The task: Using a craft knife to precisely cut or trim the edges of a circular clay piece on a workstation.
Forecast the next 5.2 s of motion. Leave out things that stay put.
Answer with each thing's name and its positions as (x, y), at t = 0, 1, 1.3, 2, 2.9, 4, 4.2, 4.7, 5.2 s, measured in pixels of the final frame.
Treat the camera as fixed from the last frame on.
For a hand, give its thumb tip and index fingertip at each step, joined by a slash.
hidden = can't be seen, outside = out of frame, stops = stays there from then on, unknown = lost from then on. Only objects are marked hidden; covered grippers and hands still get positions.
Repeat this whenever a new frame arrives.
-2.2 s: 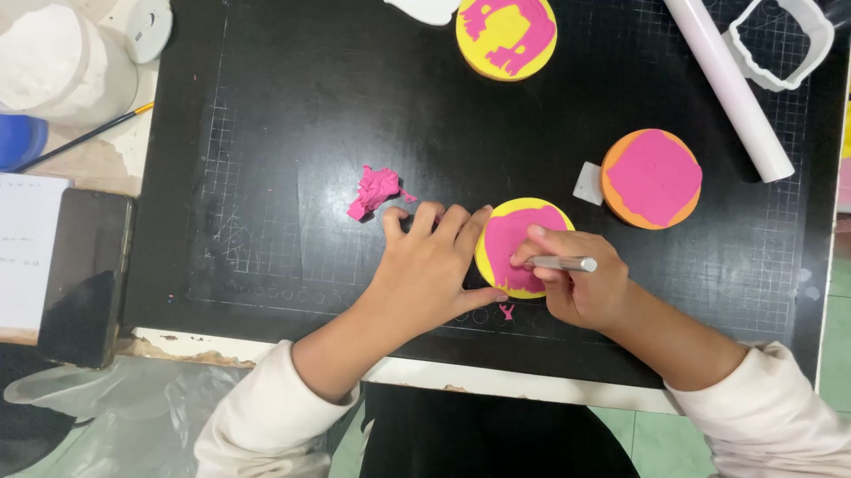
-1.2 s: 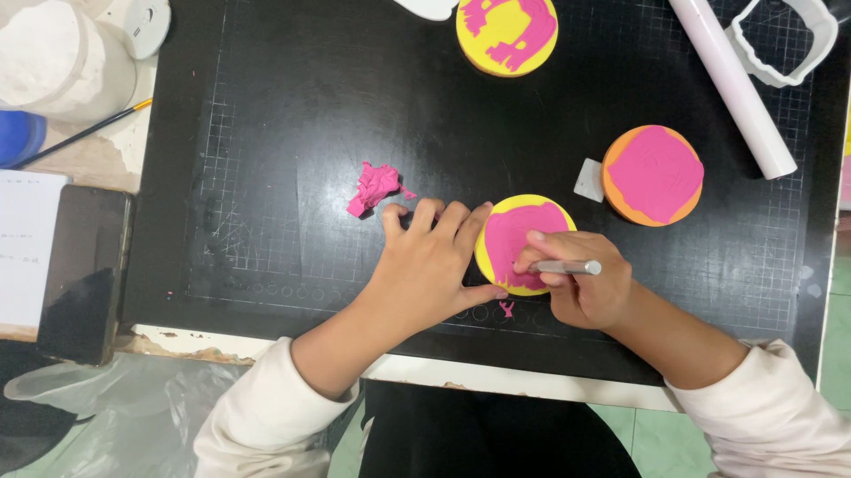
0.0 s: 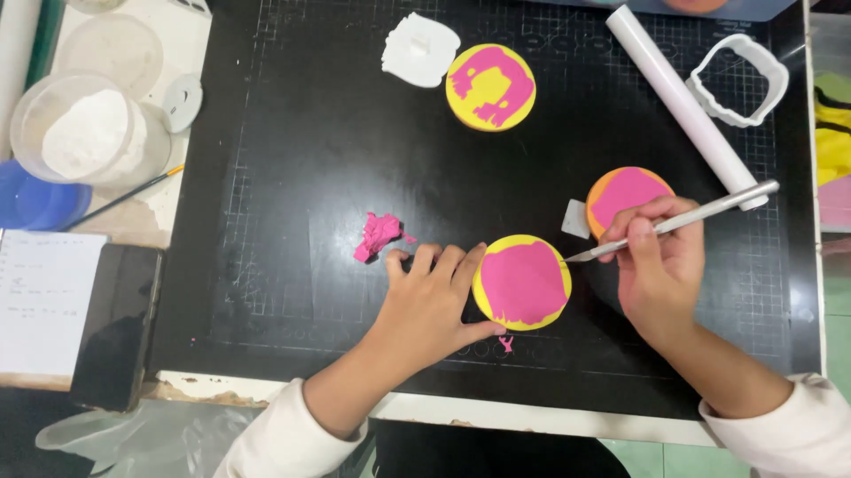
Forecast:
silver craft knife: (672, 223) (600, 248) (596, 248) (594, 245) (593, 257) (589, 281) stops
left hand: (504, 330)/(479, 247) (506, 325)/(475, 243) (504, 330)/(477, 242) (507, 325)/(481, 241) (507, 329)/(482, 243) (508, 324)/(480, 238) (508, 323)/(480, 237) (501, 317)/(480, 240) (498, 313)/(479, 242)
right hand: (638, 222)/(645, 217) (568, 260)/(590, 212) (565, 258)/(585, 209) (563, 256)/(580, 208) (555, 264)/(580, 220) (559, 285)/(561, 262) (559, 286)/(560, 263) (564, 284)/(563, 265) (565, 288)/(568, 269)

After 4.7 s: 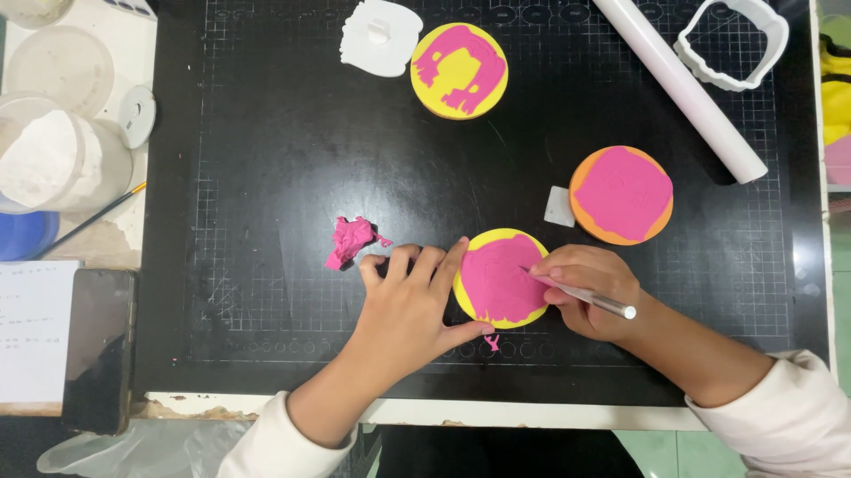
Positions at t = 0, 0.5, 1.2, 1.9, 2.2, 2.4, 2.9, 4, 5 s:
silver craft knife: (578, 292) (581, 294) (567, 286) (572, 293) (573, 297) (574, 297) (576, 301) (576, 309) (580, 314)
left hand: (488, 329)/(461, 248) (485, 324)/(460, 250) (502, 341)/(497, 241) (496, 334)/(478, 240) (493, 330)/(474, 237) stops
right hand: (550, 294)/(548, 273) (552, 297)/(555, 277) (537, 294)/(539, 267) (537, 294)/(544, 273) (538, 297)/(544, 278) (538, 298)/(543, 277) (536, 300)/(545, 279) (535, 308)/(546, 291) (543, 312)/(552, 296)

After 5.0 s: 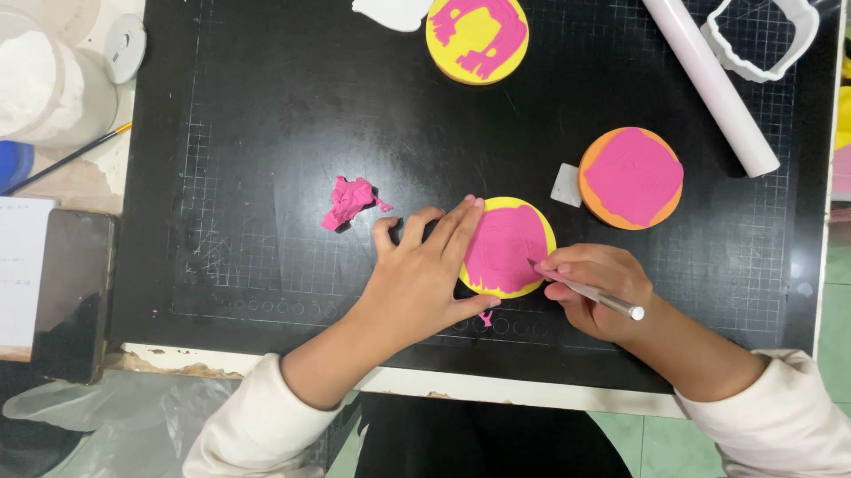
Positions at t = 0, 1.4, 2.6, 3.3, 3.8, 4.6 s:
right hand: (547, 286)/(559, 269) (539, 284)/(556, 269) (556, 296)/(548, 256) (553, 306)/(542, 277) stops

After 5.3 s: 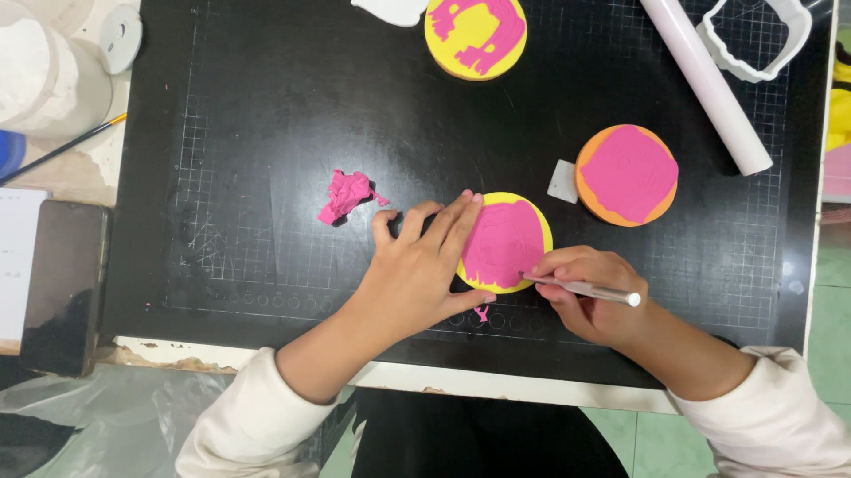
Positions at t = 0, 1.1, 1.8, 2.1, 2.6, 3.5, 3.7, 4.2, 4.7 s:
silver craft knife: (581, 288) (578, 298) (582, 287) (580, 297) (577, 303) stops
right hand: (541, 289)/(554, 272) (533, 291)/(555, 294) (554, 292)/(547, 257) (559, 298)/(543, 261) (557, 303)/(541, 262) stops

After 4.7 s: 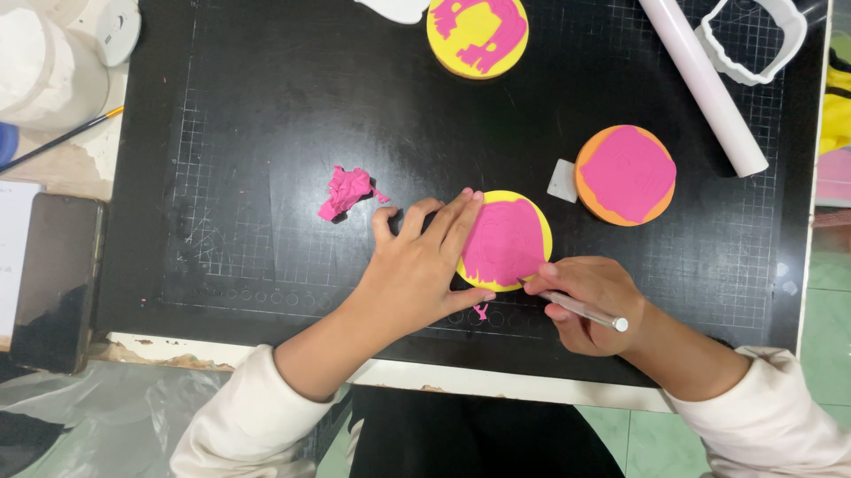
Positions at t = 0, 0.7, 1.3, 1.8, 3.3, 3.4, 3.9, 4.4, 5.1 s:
silver craft knife: (573, 305) (573, 274) (571, 275) (566, 276) (564, 264) (567, 265) (570, 287) (595, 295) (596, 312)
left hand: (485, 295)/(476, 199) (484, 294)/(477, 199) (486, 295)/(476, 199) (488, 294)/(477, 198) (492, 295)/(479, 196) (492, 293)/(479, 195) (489, 294)/(478, 198) (494, 299)/(486, 198) (498, 314)/(519, 282)
right hand: (555, 306)/(541, 261) (545, 281)/(545, 250) (551, 288)/(543, 250) (546, 286)/(533, 248) (538, 273)/(534, 242) (543, 274)/(535, 244) (547, 288)/(534, 258) (556, 295)/(554, 261) (563, 317)/(626, 254)

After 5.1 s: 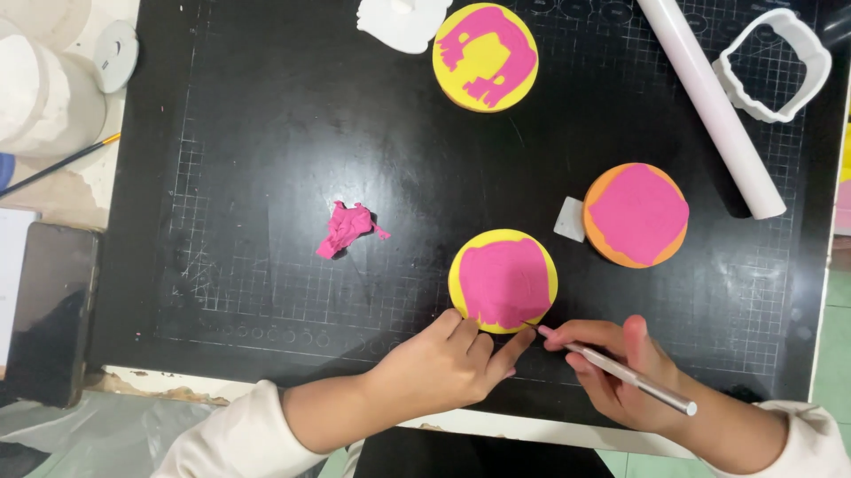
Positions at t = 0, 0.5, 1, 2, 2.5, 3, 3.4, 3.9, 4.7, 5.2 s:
silver craft knife: (614, 368) (619, 369) (615, 355) (609, 352) (606, 350) (606, 352) (603, 352) (601, 353) (593, 374) (612, 393)
left hand: (509, 358)/(533, 327) (510, 354)/(529, 318) (508, 349)/(525, 317) (515, 344)/(507, 312) (512, 344)/(507, 315) (514, 347)/(506, 317) (511, 340)/(509, 318) (513, 338)/(510, 321) (513, 345)/(512, 319) (480, 322)/(512, 320)
right hand: (578, 364)/(649, 315) (582, 361)/(641, 313) (581, 353)/(658, 305) (571, 344)/(593, 306) (572, 345)/(610, 304) (570, 348)/(613, 302) (571, 344)/(597, 307) (567, 343)/(590, 316) (555, 354)/(572, 348) (569, 371)/(587, 364)

